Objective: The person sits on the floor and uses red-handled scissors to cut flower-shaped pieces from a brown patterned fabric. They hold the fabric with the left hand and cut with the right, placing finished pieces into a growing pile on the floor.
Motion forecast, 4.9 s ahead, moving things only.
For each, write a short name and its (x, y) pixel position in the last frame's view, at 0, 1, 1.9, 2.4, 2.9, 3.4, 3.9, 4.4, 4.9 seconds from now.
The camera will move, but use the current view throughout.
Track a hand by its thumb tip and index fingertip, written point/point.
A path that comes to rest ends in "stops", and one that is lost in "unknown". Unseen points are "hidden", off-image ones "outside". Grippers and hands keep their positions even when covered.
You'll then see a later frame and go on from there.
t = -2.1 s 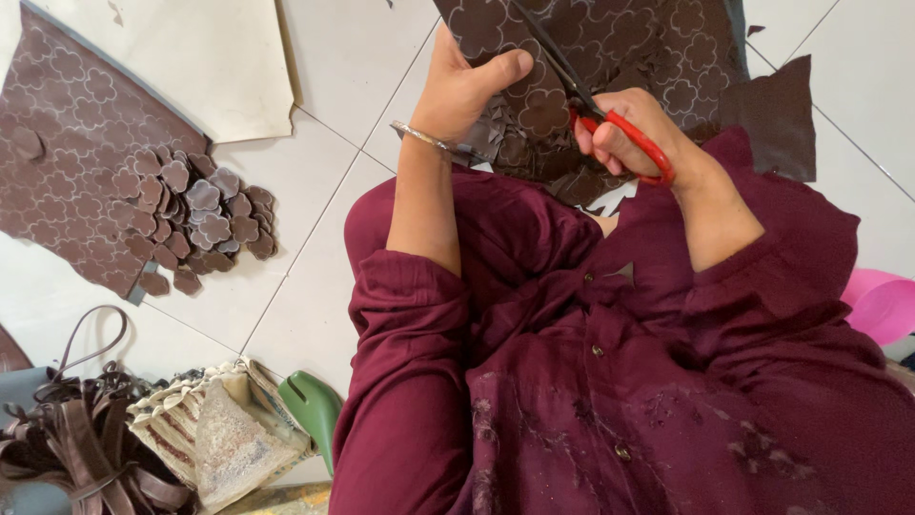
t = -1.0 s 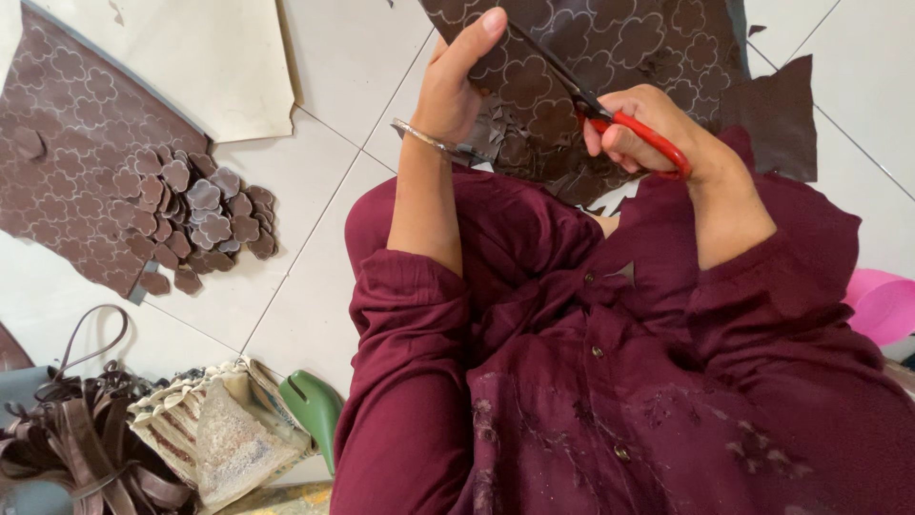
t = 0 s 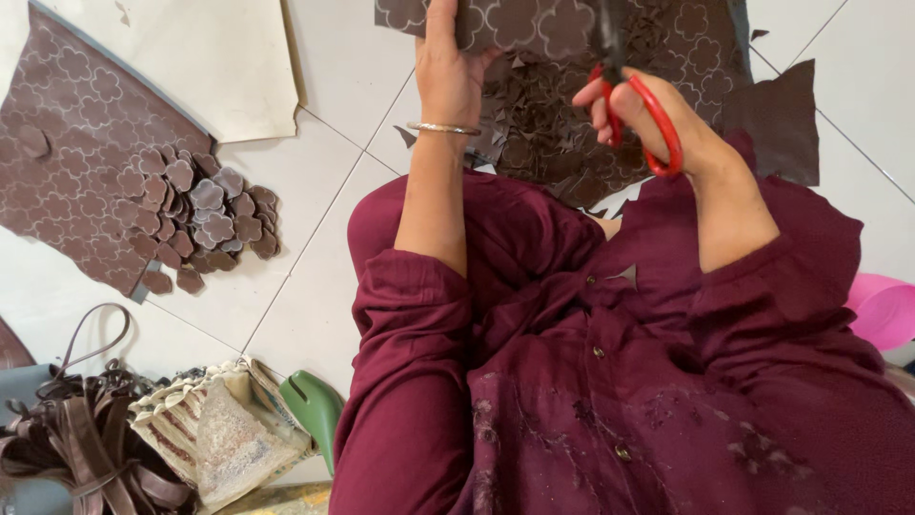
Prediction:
red-handled scissors: (618, 77) (589, 104) (595, 103) (602, 102) (606, 100) (607, 99) (607, 97) (607, 97) (600, 100)
brown flower-patterned fabric piece: (493, 20) (506, 26) (500, 37) (491, 39) stops
left hand: (443, 4)/outside (544, 34)/(550, 32) (559, 38)/(551, 20) (552, 40)/(556, 33) (550, 43)/(555, 30) (549, 42)/(548, 28) (548, 43)/(548, 32) (545, 46)/(541, 25) (539, 47)/(533, 17)
right hand: (619, 90)/(584, 102) (585, 130)/(559, 123) (591, 124)/(584, 141) (610, 122)/(607, 147) (614, 121)/(614, 146) (614, 118)/(615, 148) (614, 114)/(621, 148) (610, 115)/(611, 149) (607, 113)/(610, 151)

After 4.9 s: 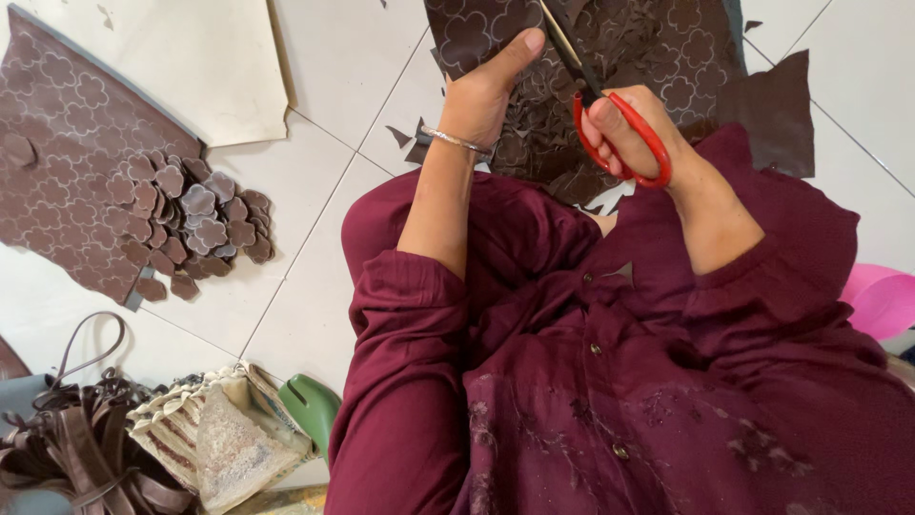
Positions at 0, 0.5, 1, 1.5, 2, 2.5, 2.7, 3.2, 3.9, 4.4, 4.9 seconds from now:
red-handled scissors: (593, 94) (589, 96) (580, 99) (576, 91) (641, 51) (616, 54) (610, 60) (634, 46) (704, 28) (598, 84) (595, 105)
brown flower-patterned fabric piece: (480, 29) (483, 25) (469, 20) (461, 19) (425, 3) (542, 14) (555, 18) (501, 9) (592, 50) (520, 20) (517, 21)
left hand: (531, 42)/(525, 11) (526, 39)/(522, 20) (511, 35)/(503, 13) (510, 41)/(509, 42) (454, 24)/(447, 27) (555, 47)/(548, 30) (565, 45)/(554, 18) (482, 27)/(488, 24) (551, 52)/(546, 41) (518, 17)/(517, 3) outside
right hand: (600, 107)/(605, 145) (612, 112)/(590, 149) (612, 107)/(572, 158) (578, 107)/(571, 140) (614, 46)/(607, 80) (575, 84)/(579, 72) (566, 88)/(568, 77) (595, 53)/(600, 55) (647, 36)/(679, 22) (592, 82)/(581, 125) (580, 106)/(592, 150)

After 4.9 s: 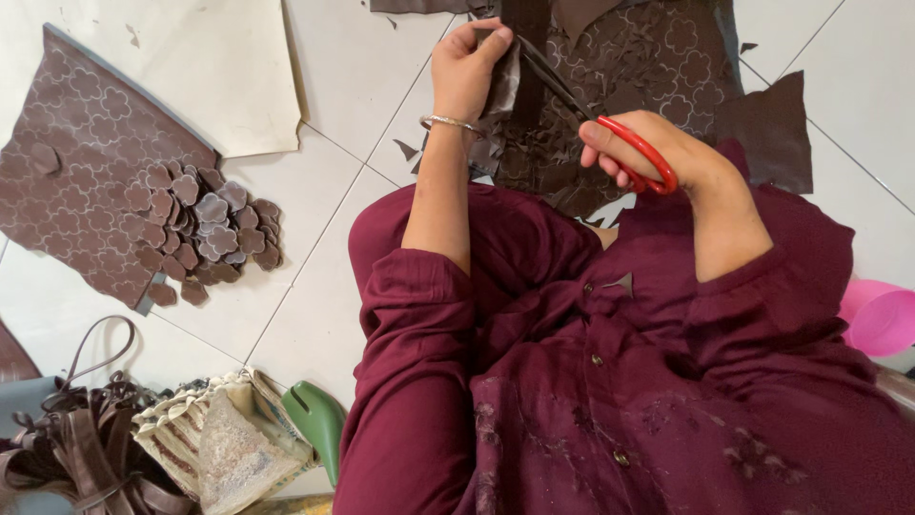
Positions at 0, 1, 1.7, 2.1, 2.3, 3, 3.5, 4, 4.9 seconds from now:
red-handled scissors: (596, 123) (601, 113) (593, 118) (594, 118) (599, 103) (663, 61) (662, 61) (584, 108) (587, 101)
brown flower-patterned fabric piece: (520, 43) (530, 44) (525, 43) (525, 42) (516, 36) (505, 20) (505, 20) hidden hidden
small brown fabric flower cutout: hidden hidden hidden hidden hidden (602, 73) (580, 46) (543, 34) (537, 45)
left hand: (512, 18)/(512, 8) (524, 46)/(523, 23) (527, 55)/outside (523, 53)/outside (523, 54)/outside (580, 91)/(571, 39) (556, 61)/(555, 41) (534, 37)/(525, 10) (543, 41)/(533, 17)
right hand: (581, 124)/(594, 166) (590, 114)/(608, 160) (591, 119)/(600, 166) (590, 119)/(612, 167) (609, 106)/(605, 152) (616, 73)/(614, 74) (622, 61)/(616, 60) (566, 130)/(558, 121) (601, 118)/(575, 136)

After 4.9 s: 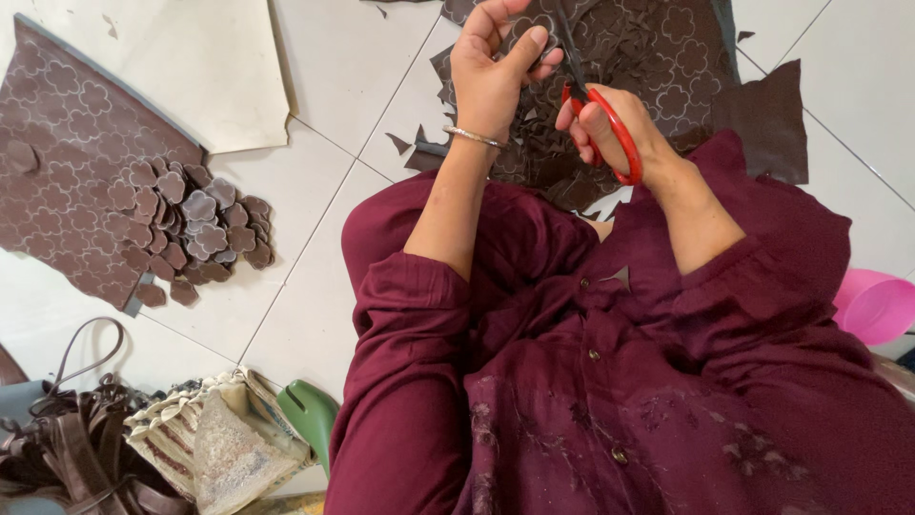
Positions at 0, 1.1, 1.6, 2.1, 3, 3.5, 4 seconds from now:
small brown fabric flower cutout: (530, 36) (523, 30) (518, 32) (516, 32) (510, 40) (522, 37) (522, 44)
left hand: (536, 32)/(527, 8) (530, 26)/outside (530, 31)/outside (528, 35)/outside (523, 47)/outside (535, 50)/(501, 2) (536, 57)/outside
right hand: (595, 110)/(570, 128) (590, 105)/(589, 127) (593, 102)/(598, 130) (610, 102)/(600, 136) (604, 96)/(602, 147) (576, 116)/(569, 114) (583, 121)/(574, 129)

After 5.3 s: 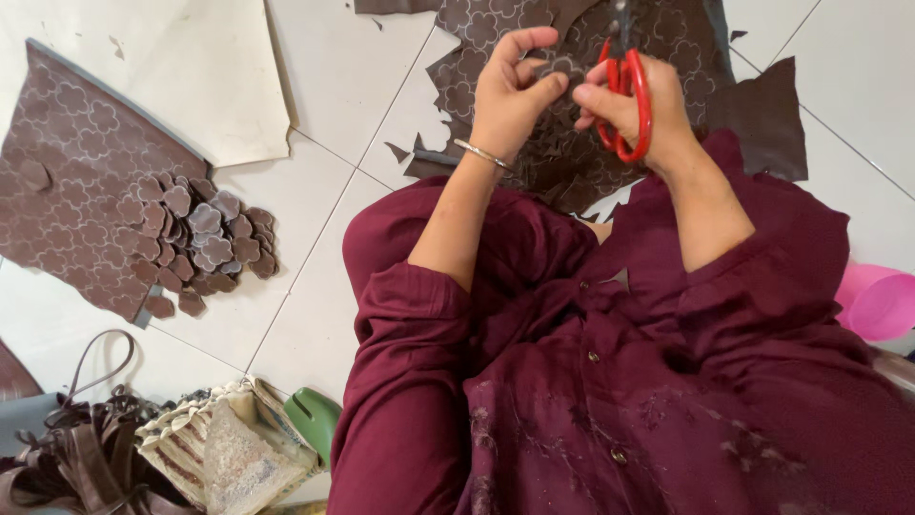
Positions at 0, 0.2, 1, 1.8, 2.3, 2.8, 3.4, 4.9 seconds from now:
red-handled scissors: (622, 69) (608, 70) (634, 54) (580, 95) (585, 88) (585, 87) (583, 86) (591, 88)
small brown fabric flower cutout: (560, 74) (560, 80) (564, 62) (542, 28) (540, 26) (543, 27) (540, 24) (537, 38)
left hand: (561, 79)/(550, 35) (562, 82)/(555, 43) (551, 66)/(546, 62) (543, 43)/(533, 53) (539, 44)/(529, 51) (544, 44)/(535, 48) (540, 42)/(533, 45) (529, 49)/(521, 47)
right hand: (580, 91)/(589, 85) (575, 95)/(585, 92) (603, 62)/(595, 63) (566, 115)/(553, 105) (578, 104)/(556, 101) (597, 101)/(565, 121) (599, 98)/(573, 127) (608, 102)/(582, 128)

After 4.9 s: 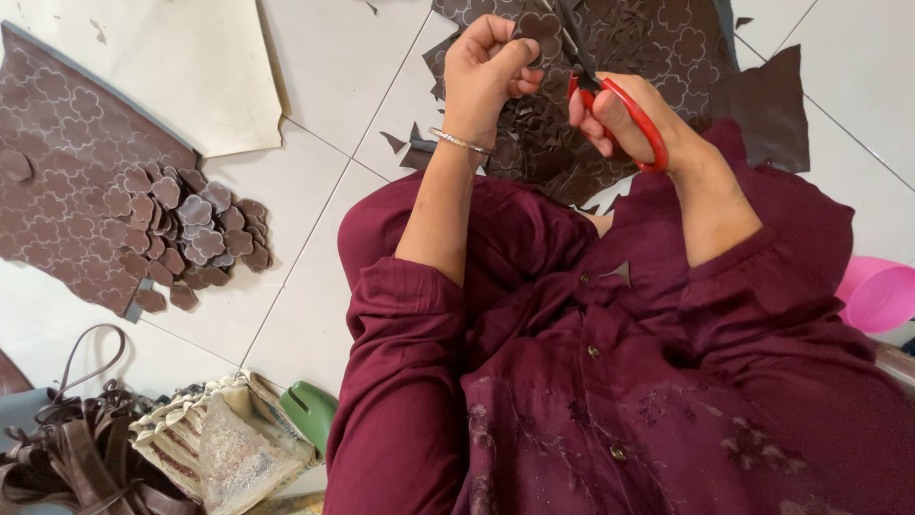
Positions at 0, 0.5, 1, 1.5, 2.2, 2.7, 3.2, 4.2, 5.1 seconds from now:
red-handled scissors: (590, 82) (602, 77) (611, 65) (615, 66) (595, 74) (582, 88) (588, 89) (617, 52) (580, 61)
small brown fabric flower cutout: (536, 30) (531, 29) (577, 72) (581, 69) (528, 36) (525, 32) (524, 35) (522, 37) (545, 62)
left hand: (528, 41)/(520, 39) (524, 40)/(516, 39) (563, 72)/(567, 65) (568, 70)/(570, 65) (542, 34)/(538, 21) (540, 35)/(521, 15) (541, 39)/(525, 17) (484, 24)/(510, 18) (538, 74)/(538, 50)
right hand: (608, 96)/(581, 123) (617, 78)/(601, 123) (580, 91)/(594, 84) (577, 88)/(590, 85) (588, 98)/(564, 104) (596, 118)/(556, 119) (612, 108)/(581, 133) (632, 39)/(587, 84) (550, 87)/(556, 91)

